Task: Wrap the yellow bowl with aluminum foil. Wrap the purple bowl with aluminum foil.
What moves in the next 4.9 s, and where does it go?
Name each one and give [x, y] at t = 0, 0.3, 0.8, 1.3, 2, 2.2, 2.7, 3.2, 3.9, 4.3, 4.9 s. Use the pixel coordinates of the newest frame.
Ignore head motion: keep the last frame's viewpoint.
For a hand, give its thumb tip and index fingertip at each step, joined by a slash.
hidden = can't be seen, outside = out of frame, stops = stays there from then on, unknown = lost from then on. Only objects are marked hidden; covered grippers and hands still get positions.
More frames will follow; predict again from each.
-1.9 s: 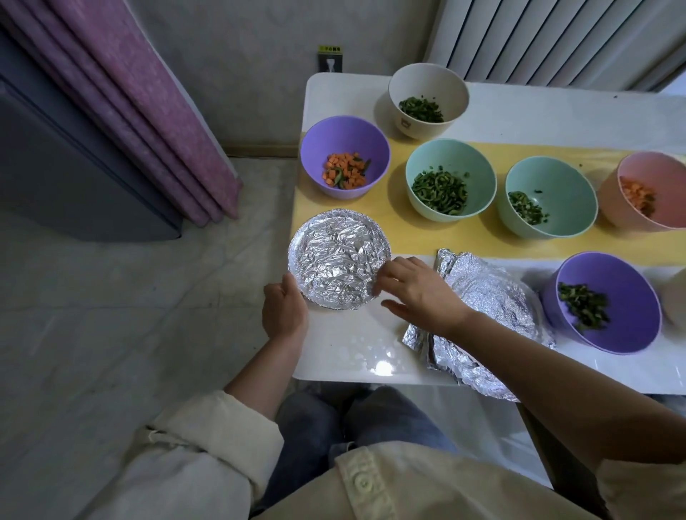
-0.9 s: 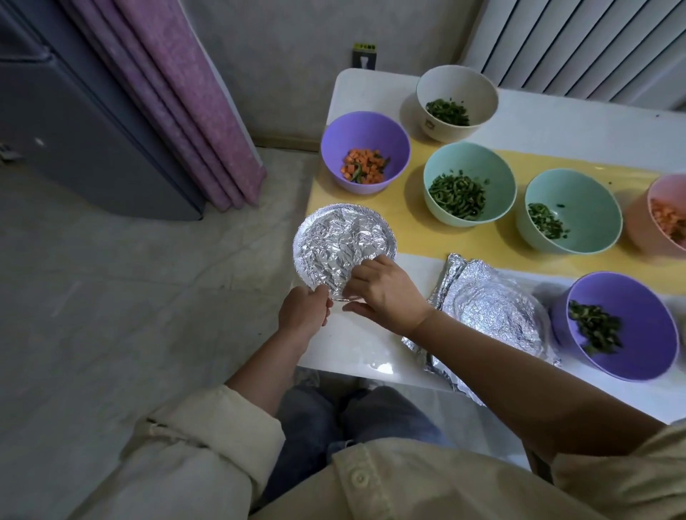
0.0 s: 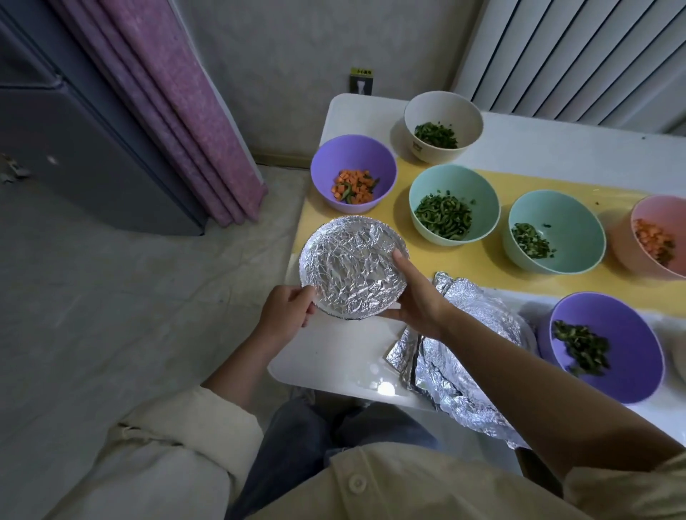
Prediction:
foil-covered yellow bowl: [353, 267] [410, 239] [465, 193] [462, 192] [425, 200] [410, 189] [361, 163] [352, 148] stops
purple bowl of diced carrots: [353, 173] [353, 173] [353, 173] [354, 184] [355, 288] [354, 292] [354, 292] [354, 292] [354, 292] [354, 292] [353, 285]
left hand: [313, 292]/[307, 312] [309, 237]/[330, 269] [333, 191]/[334, 203] [320, 209]/[326, 195] [316, 265]/[310, 268] [310, 221]/[304, 219] [325, 157]/[334, 161] [319, 152]/[323, 155] [324, 143]/[310, 142] [310, 154]/[304, 168] [314, 283]/[319, 294]
right hand: [390, 250]/[371, 257] [452, 239]/[426, 235] [501, 215]/[479, 206] [494, 213]/[475, 207] [467, 211]/[440, 211] [449, 198]/[426, 201] [401, 136]/[382, 153] [393, 158]/[378, 159] [389, 162]/[381, 159] [388, 160]/[406, 157] [386, 277]/[386, 280]

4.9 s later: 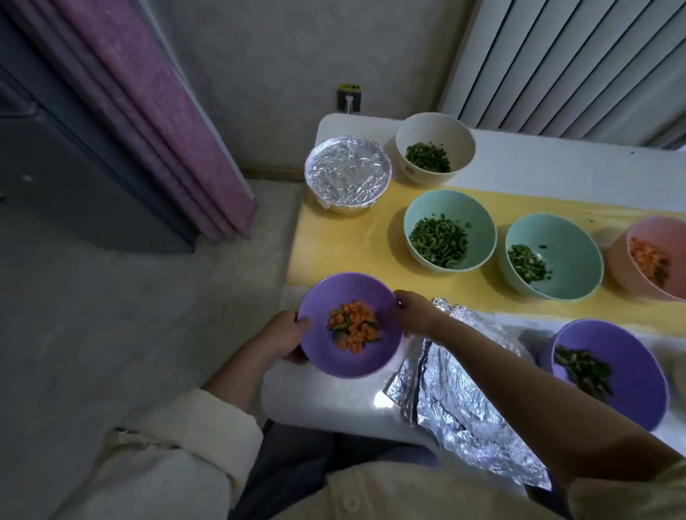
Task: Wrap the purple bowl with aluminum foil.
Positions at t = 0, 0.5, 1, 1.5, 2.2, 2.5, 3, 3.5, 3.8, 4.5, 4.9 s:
aluminum foil sheet: [474, 391] [474, 391] [474, 391] [487, 389] [482, 377] [457, 358] [376, 331] [352, 332] [350, 330] [346, 323] [348, 322]
left hand: [309, 322]/[315, 333] [333, 351]/[327, 359] [366, 414]/[365, 422] [424, 400]/[426, 417] [446, 353]/[436, 371] [402, 336]/[397, 360] [330, 310]/[325, 336] [311, 299]/[302, 312] [307, 296]/[297, 304] [299, 292]/[300, 310] [297, 294]/[304, 312]
right hand: [384, 313]/[383, 314] [398, 319]/[404, 302] [438, 387]/[463, 351] [460, 424]/[469, 368] [495, 356]/[506, 321] [487, 328]/[486, 319] [424, 293]/[426, 319] [408, 303]/[416, 333] [404, 303]/[410, 333] [398, 297]/[399, 324] [400, 300]/[384, 305]

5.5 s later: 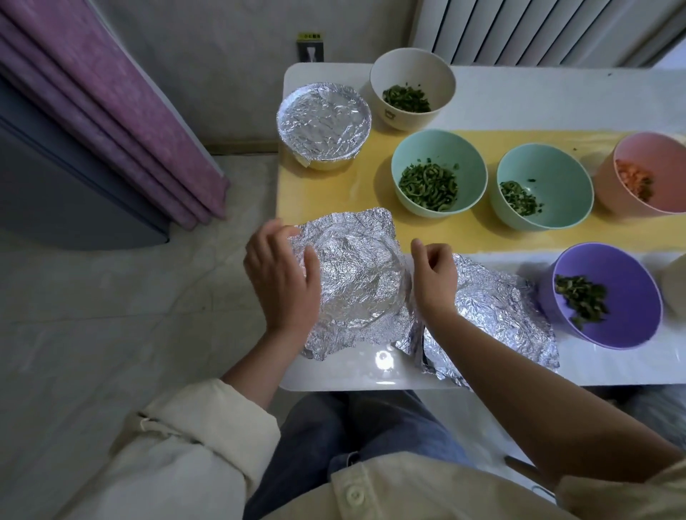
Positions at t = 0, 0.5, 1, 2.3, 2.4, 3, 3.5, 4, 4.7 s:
purple bowl of diced carrots: [348, 285] [348, 285] [349, 282] [344, 268] [344, 266] [345, 258] stops
aluminum foil sheet: [349, 281] [350, 283] [350, 284] [345, 269] [344, 267] [346, 258] stops
left hand: [307, 248]/[294, 234] [344, 265]/[330, 235] [312, 252]/[316, 234] [317, 247]/[307, 222] [308, 244]/[306, 221] [301, 225]/[299, 220] [292, 243]/[290, 219] [287, 241]/[296, 242] [302, 218]/[307, 229]
right hand: [414, 240]/[417, 257] [363, 253]/[373, 223] [383, 241]/[373, 245] [360, 229]/[358, 212] [365, 223]/[359, 212] [398, 242]/[386, 237] [365, 218]/[360, 207] [371, 213]/[358, 216] [353, 198]/[346, 195]

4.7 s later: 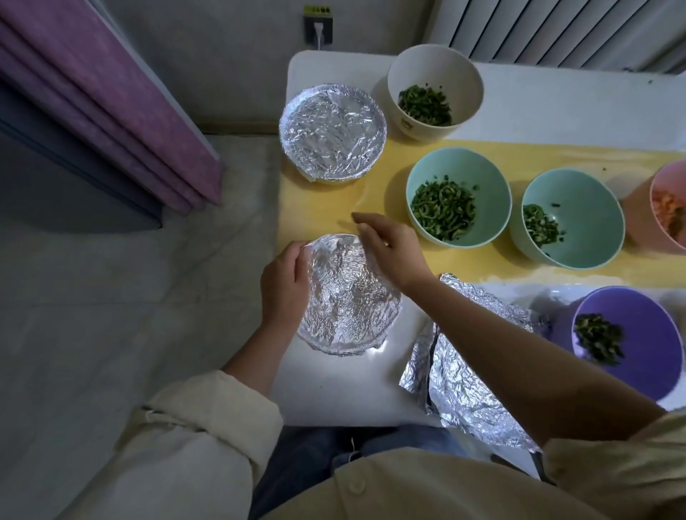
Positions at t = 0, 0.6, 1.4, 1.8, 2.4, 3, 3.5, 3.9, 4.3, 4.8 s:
purple bowl of diced carrots: [345, 294] [334, 288] [334, 289] [329, 292] [346, 284] [345, 299] [346, 297] [349, 293] [350, 291] [351, 287]
aluminum foil sheet: [345, 293] [334, 287] [334, 288] [329, 291] [346, 283] [345, 296] [346, 294] [349, 291] [350, 288] [351, 284]
left hand: [304, 247]/[309, 255] [282, 261]/[292, 279] [271, 265]/[280, 252] [279, 266]/[280, 242] [296, 252]/[304, 236] [269, 323]/[280, 332] [308, 329]/[321, 352] [318, 331]/[329, 345] [323, 330]/[327, 342] [301, 313]/[305, 336]
right hand: [362, 226]/[354, 220] [381, 250]/[370, 266] [361, 221]/[353, 213] [376, 272]/[389, 243] [405, 272]/[391, 261] [319, 368]/[333, 344] [322, 348]/[336, 352] [340, 347]/[356, 350] [336, 346]/[348, 352] [338, 345]/[343, 351]

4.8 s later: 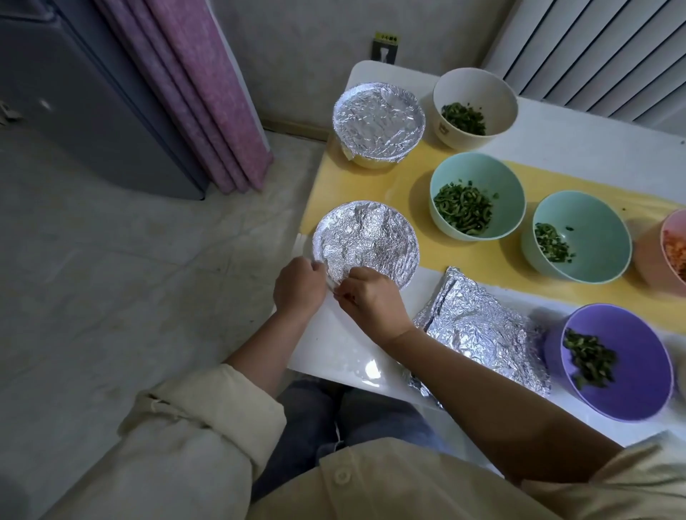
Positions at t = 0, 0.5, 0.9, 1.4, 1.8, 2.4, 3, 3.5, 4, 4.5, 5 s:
purple bowl of diced carrots: [366, 248] [366, 244] [365, 243] [369, 242] [371, 240] [369, 237] [373, 236] [372, 233] [372, 230] [377, 232] [375, 235]
aluminum foil sheet: [366, 246] [366, 242] [365, 241] [369, 240] [371, 238] [369, 235] [373, 233] [372, 231] [372, 228] [377, 229] [375, 233]
left hand: [316, 262]/[315, 284] [319, 269]/[315, 286] [330, 260]/[324, 284] [337, 279]/[343, 298] [337, 273]/[343, 295] [336, 260]/[327, 268] [342, 269]/[343, 282] [334, 265]/[340, 274] [346, 270]/[351, 285] [344, 264]/[347, 279] [332, 265]/[338, 275]
right hand: [342, 296]/[346, 300] [330, 294]/[337, 289] [353, 286]/[359, 297] [350, 287]/[355, 295] [345, 283]/[350, 291] [354, 287]/[355, 291] [355, 288]/[353, 289] [347, 292]/[353, 276] [354, 279]/[358, 285] [360, 282]/[361, 286] [354, 292]/[357, 281]

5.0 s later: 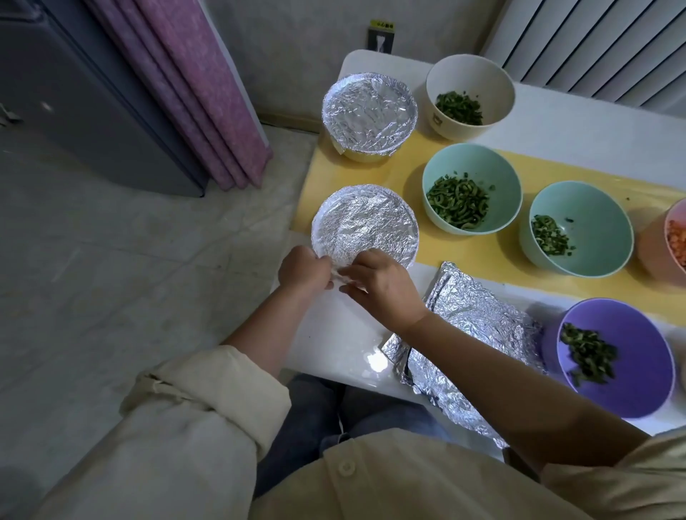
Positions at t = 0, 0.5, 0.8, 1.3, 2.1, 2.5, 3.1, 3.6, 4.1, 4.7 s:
left hand: [322, 263]/[328, 272] [330, 277]/[338, 282] [329, 273]/[339, 282] [324, 266]/[331, 276] [323, 265]/[329, 276] [319, 259]/[325, 278] [327, 268]/[339, 273] [325, 266]/[333, 269] [337, 262]/[348, 267] [337, 259]/[352, 276]
right hand: [345, 290]/[347, 279] [347, 282]/[352, 288] [342, 284]/[350, 286] [357, 279]/[365, 290] [351, 282]/[363, 274] [356, 276]/[364, 285] [350, 273]/[360, 284] [352, 285]/[362, 282] [353, 263]/[360, 266] [349, 265]/[358, 271]

